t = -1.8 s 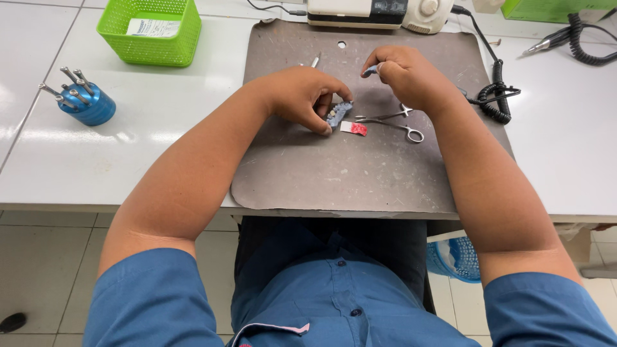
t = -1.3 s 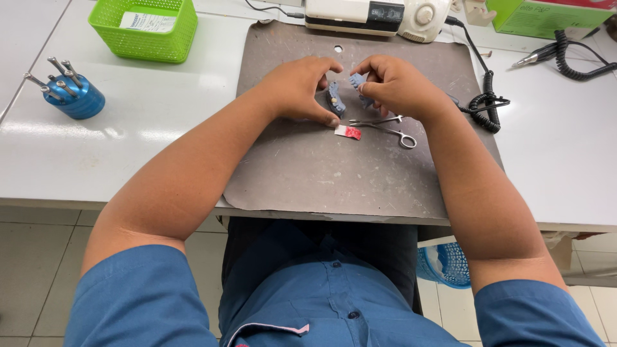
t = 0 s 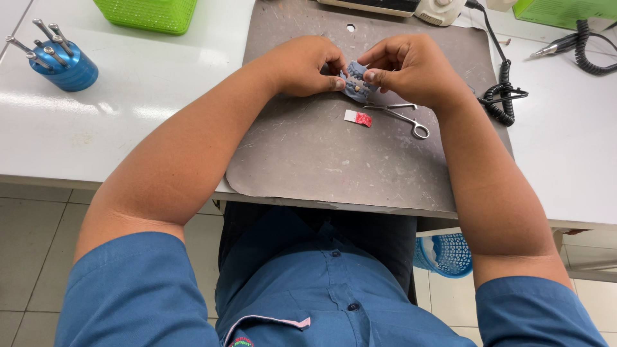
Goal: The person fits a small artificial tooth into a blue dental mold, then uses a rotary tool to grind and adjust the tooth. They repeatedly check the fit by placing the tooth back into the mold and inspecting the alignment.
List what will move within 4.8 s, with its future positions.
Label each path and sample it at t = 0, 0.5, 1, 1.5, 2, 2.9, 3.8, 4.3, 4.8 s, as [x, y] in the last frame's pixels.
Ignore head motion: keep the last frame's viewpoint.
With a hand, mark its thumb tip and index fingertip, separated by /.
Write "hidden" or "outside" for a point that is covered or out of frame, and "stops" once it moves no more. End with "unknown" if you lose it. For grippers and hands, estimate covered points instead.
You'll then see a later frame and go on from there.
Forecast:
blue dental mold with tooth socket: [353, 90] [351, 89] [348, 89] [348, 89] [349, 88] [347, 91] [377, 45] [380, 56] [384, 74]
blue opposing dental mold: [361, 76] [356, 78] [352, 78] [351, 77] [350, 74] [348, 80] [387, 25] [389, 35] [392, 54]
small artificial tooth: [357, 88] [356, 87] [353, 87] [354, 86] [354, 86] hidden [392, 44] [398, 52] [402, 73]
left hand: [341, 87]/[341, 75] [339, 87]/[337, 73] [337, 87]/[335, 74] [337, 87]/[334, 72] [337, 86]/[334, 70] [336, 87]/[333, 73] [363, 81]/[373, 10] [387, 89]/[395, 21] [391, 109]/[400, 41]
right hand: [366, 75]/[362, 63] [360, 78]/[357, 66] [355, 76]/[353, 65] [357, 75]/[353, 65] [355, 74]/[352, 63] [351, 86]/[347, 71] [381, 59]/[393, 18] [382, 63]/[411, 12] [382, 75]/[404, 51]

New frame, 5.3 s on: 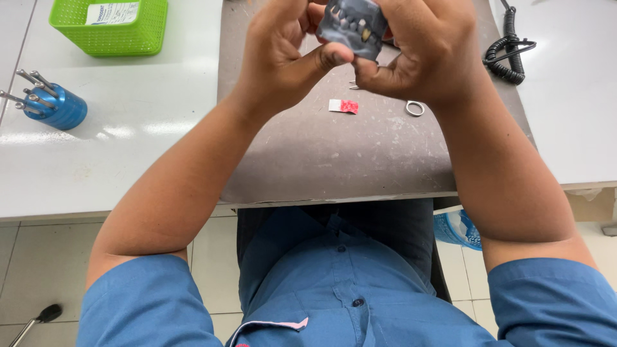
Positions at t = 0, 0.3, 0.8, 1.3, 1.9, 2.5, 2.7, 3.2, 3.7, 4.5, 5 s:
blue dental mold with tooth socket: [347, 38] [348, 20] [342, 24] [342, 27] [341, 32] [336, 38] [345, 35] [340, 31] [340, 32] [339, 35] [329, 22]
blue opposing dental mold: [357, 13] outside [356, 11] [354, 18] [351, 23] [377, 26] [366, 28] [356, 20] [352, 17] [349, 18] [343, 10]
small artificial tooth: [365, 35] [359, 14] hidden hidden hidden [331, 36] [341, 25] hidden hidden hidden hidden
left hand: [355, 62]/outside [338, 18]/outside [332, 13]/[344, 17] [334, 20]/[341, 21] [332, 24]/[343, 27] [316, 43]/[338, 40] [328, 35]/[341, 38] [326, 32]/[331, 43] [331, 25]/[337, 35] [333, 22]/[338, 27] [333, 32]/outside
right hand: [362, 45]/[375, 15] [349, 32]/outside [364, 18]/[362, 23] [368, 32]/[367, 31] [357, 36]/[367, 33] [389, 44]/[394, 32] [371, 46]/[387, 32] [357, 34]/[370, 34] [359, 17]/[368, 29] [365, 21]/[365, 23] [355, 30]/[353, 25]

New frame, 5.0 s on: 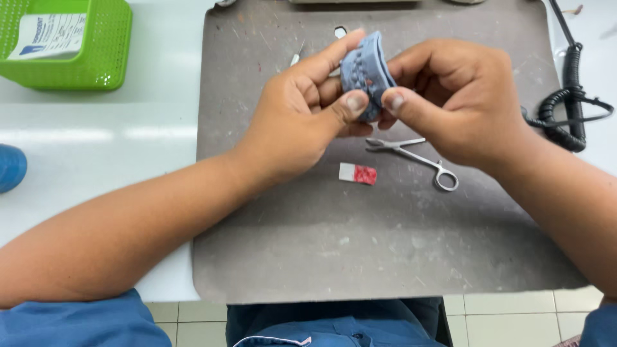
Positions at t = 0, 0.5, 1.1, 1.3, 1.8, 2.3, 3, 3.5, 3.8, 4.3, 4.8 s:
blue dental mold with tooth socket: [356, 79] [348, 113] [348, 109] [350, 108] [355, 108] [355, 108] [362, 118] [362, 127] [364, 128] [363, 133] [360, 134]
blue opposing dental mold: [376, 67] [380, 96] [387, 107] [384, 105] [384, 107] [385, 106] [389, 115] [390, 130] stops
small artificial tooth: hidden [349, 126] [361, 124] [365, 124] [369, 124] [368, 124] [372, 135] [370, 143] [371, 145] [370, 152] [368, 152]
left hand: [361, 98]/[362, 35] [343, 116]/[359, 75] [349, 124]/[358, 78] [353, 124]/[361, 82] [357, 123]/[367, 80] [357, 125]/[368, 82] [363, 134]/[376, 91] [364, 145]/[378, 97] [364, 149]/[382, 99] [362, 159]/[380, 107] [362, 159]/[380, 107]
right hand: [391, 97]/[386, 86] [401, 131]/[384, 118] [402, 150]/[396, 128] [403, 149]/[397, 129] [403, 147]/[396, 130] [400, 144]/[393, 124] [399, 154]/[392, 134] [394, 175]/[394, 157] [395, 178]/[396, 161] [393, 177]/[391, 162] [389, 176]/[392, 163]

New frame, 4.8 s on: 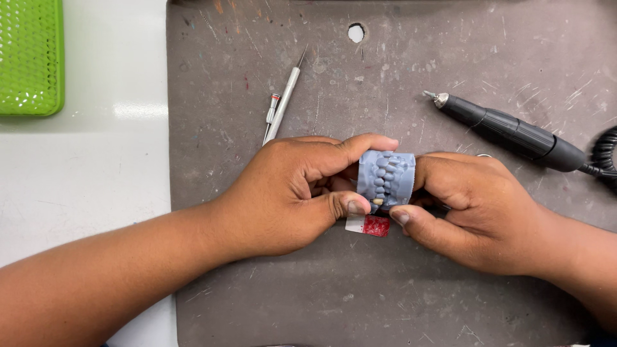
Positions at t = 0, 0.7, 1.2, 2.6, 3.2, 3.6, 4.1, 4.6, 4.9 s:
blue dental mold with tooth socket: [369, 177] [368, 175] [366, 169] [367, 189] [355, 122] [341, 143] hidden hidden hidden
blue opposing dental mold: [401, 178] [399, 182] [413, 163] [381, 132] stops
small artificial tooth: [377, 201] [377, 201] [370, 191] hidden [409, 114] [390, 146] [376, 155] [361, 166] [345, 156]
black corded rotary tool: [509, 132] [509, 132] [509, 132] [509, 132] [509, 132] [509, 132] [509, 132] [475, 117] [472, 90]
left hand: [370, 210]/[395, 145] [371, 204]/[396, 141] [364, 187]/[394, 118] [362, 216]/[397, 141] [339, 147]/[362, 103] [320, 154]/[343, 123] [368, 188]/[373, 173] [351, 181]/[360, 166] [337, 165]/[346, 157]
right hand: [398, 219]/[401, 202] [400, 216]/[404, 193] [421, 195]/[408, 174] [395, 188]/[387, 169] [408, 121]/[414, 103] [395, 148]/[397, 131] [381, 181]/[381, 172] [439, 137]/[464, 96] [453, 100]/[467, 87]

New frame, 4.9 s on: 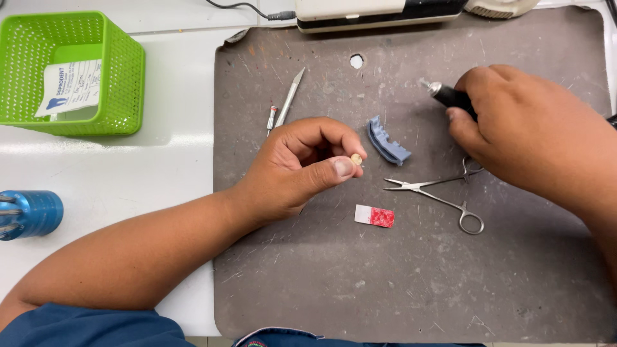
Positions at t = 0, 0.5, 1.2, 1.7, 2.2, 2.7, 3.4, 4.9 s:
small artificial tooth: [356, 159] [372, 169] [375, 175] [381, 176] [380, 175] [379, 174] [378, 172] [381, 177]
black corded rotary tool: [472, 102] [440, 158] [437, 161] [440, 159] [443, 155] [444, 154] stops
left hand: [349, 167]/[357, 161] [364, 174]/[375, 170] [368, 180]/[377, 178] [374, 182]/[381, 181] [374, 181]/[378, 179] [374, 180]/[377, 179] [372, 179]/[377, 177] [375, 182]/[378, 182]
right hand: [456, 112]/[469, 100] [387, 182]/[431, 158] [387, 172]/[436, 159] [381, 175]/[452, 161] [382, 171]/[450, 162] [378, 174]/[449, 164] [376, 176]/[446, 161] [383, 175]/[452, 167]

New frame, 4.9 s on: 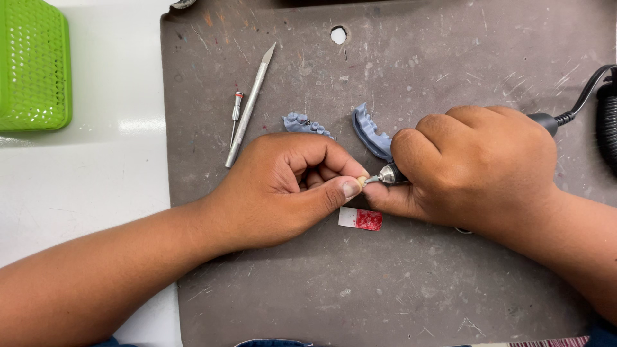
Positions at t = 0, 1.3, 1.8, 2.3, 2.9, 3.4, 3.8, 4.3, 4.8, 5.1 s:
small artificial tooth: [362, 181] [363, 181] [353, 154] [342, 144] hidden hidden hidden hidden [329, 254] [329, 254]
black corded rotary tool: [439, 158] [436, 159] [449, 150] outside [543, 69] [511, 18] [489, 36] [510, 54] [433, 253] [497, 199]
left hand: [355, 188]/[359, 186] [357, 187]/[360, 186] [347, 164]/[353, 159] [338, 152]/[340, 155] [372, 134]/[373, 133] [351, 128]/[349, 136] [340, 113]/[338, 119] [318, 204]/[316, 193] [500, 273]/[508, 200] [574, 214]/outside
right hand: [364, 176]/[440, 169] [367, 177]/[441, 171] [370, 165]/[443, 157] [510, 209]/[591, 234] [547, 192]/[580, 202] [482, 45]/[506, 34] [489, 55]/[485, 27] [522, 80]/[527, 54] [438, 247]/[466, 245] [466, 209]/[483, 212]

